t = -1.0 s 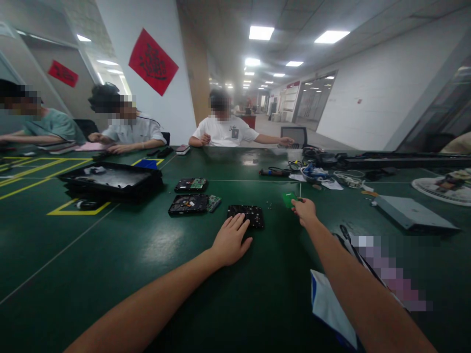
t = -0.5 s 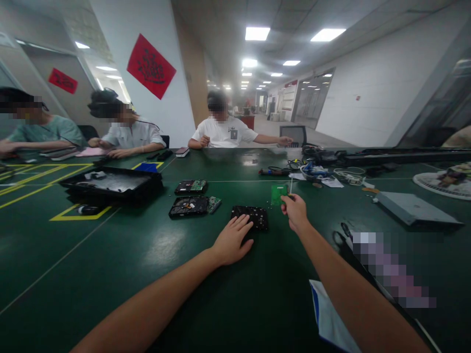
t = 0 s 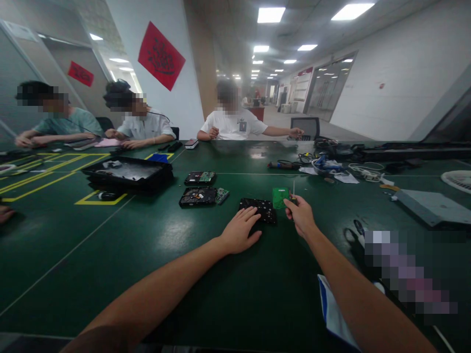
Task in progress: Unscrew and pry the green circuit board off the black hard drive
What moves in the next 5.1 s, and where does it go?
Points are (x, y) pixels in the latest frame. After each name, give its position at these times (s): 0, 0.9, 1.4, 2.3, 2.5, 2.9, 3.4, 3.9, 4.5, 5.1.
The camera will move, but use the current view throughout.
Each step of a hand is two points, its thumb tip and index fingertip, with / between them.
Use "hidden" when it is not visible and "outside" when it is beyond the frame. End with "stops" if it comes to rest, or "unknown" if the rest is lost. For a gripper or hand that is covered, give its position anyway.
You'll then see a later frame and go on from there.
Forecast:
green circuit board: (280, 198) (271, 219) (271, 220) (270, 215) (271, 219) (271, 219) (271, 219) (272, 218) (272, 217) (274, 223)
black hard drive: (258, 211) (265, 221) (265, 221) (266, 220) (266, 221) (266, 221) stops
black and yellow screwdriver: (293, 198) (281, 207) (282, 208) (282, 207) (281, 207) (283, 206) (282, 208) (293, 204) stops
left hand: (261, 233)/(262, 214) (271, 235)/(262, 208) (270, 234)/(262, 208) (266, 232)/(263, 209) (266, 233)/(265, 211) (267, 233)/(268, 214) (268, 235)/(270, 217) (273, 240)/(277, 222) (275, 240)/(276, 222) (284, 244)/(279, 224)
right hand: (283, 199)/(286, 196) (276, 215)/(275, 207) (276, 212)/(277, 207) (276, 210)/(276, 206) (276, 211)/(275, 207) (279, 209)/(278, 206) (279, 211)/(277, 207) (291, 207)/(290, 202) stops

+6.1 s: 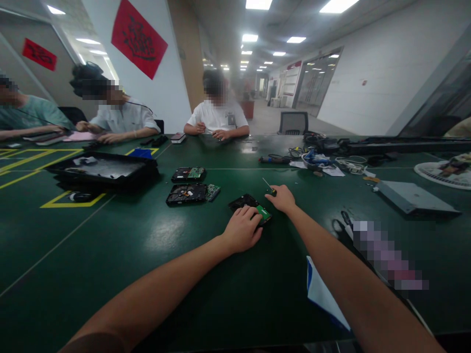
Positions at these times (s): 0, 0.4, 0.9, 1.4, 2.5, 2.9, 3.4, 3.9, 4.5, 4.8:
black and yellow screwdriver: (273, 191) (274, 188) (280, 187) (278, 190) (280, 188) (285, 190) (287, 195) stops
left hand: (262, 229)/(264, 219) (262, 229)/(264, 218) (262, 229)/(264, 218) (262, 229)/(264, 217) (262, 229)/(264, 217) (261, 229)/(256, 209) (254, 231)/(256, 208) (255, 233)/(256, 208) (259, 229)/(259, 213) (259, 230)/(256, 207)
right hand: (266, 194)/(270, 187) (267, 192)/(268, 191) (272, 192)/(272, 192) (271, 195)/(272, 195) (274, 190)/(275, 192) (278, 195)/(279, 194) (278, 194)/(279, 194) (278, 197)/(279, 197) stops

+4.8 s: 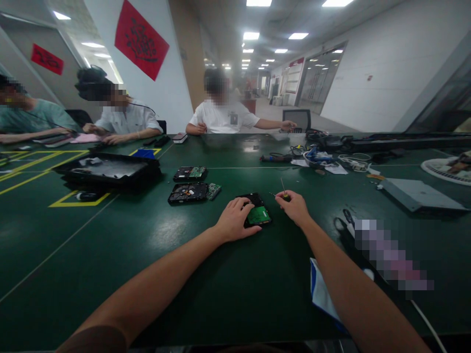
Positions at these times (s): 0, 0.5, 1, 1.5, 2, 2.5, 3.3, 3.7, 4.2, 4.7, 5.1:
green circuit board: (258, 216) (256, 219) (251, 224) (249, 218) (259, 216) stops
black hard drive: (253, 210) (251, 211) (250, 216) (258, 214) (268, 218) stops
black and yellow screwdriver: (286, 196) (285, 196) (273, 198) (279, 200) (274, 200) (273, 202) (273, 201) (280, 196) (288, 189) (286, 184) (281, 186)
left hand: (259, 228)/(256, 206) (252, 229)/(257, 219) (247, 241)/(250, 227) (254, 235)/(248, 217) (257, 230)/(262, 209) (256, 229)/(262, 211) (258, 227)/(262, 211) (258, 228)/(262, 211) (266, 221)/(263, 203) (261, 228)/(262, 204) (261, 230)/(262, 204)
right hand: (277, 197)/(277, 197) (277, 197)/(277, 197) (266, 201)/(265, 201) (278, 205)/(276, 206) (269, 204)/(268, 205) (268, 205)/(268, 207) (268, 204)/(268, 206) (277, 199)/(278, 192) (282, 188)/(290, 180) (281, 188)/(290, 171) (278, 190)/(282, 173)

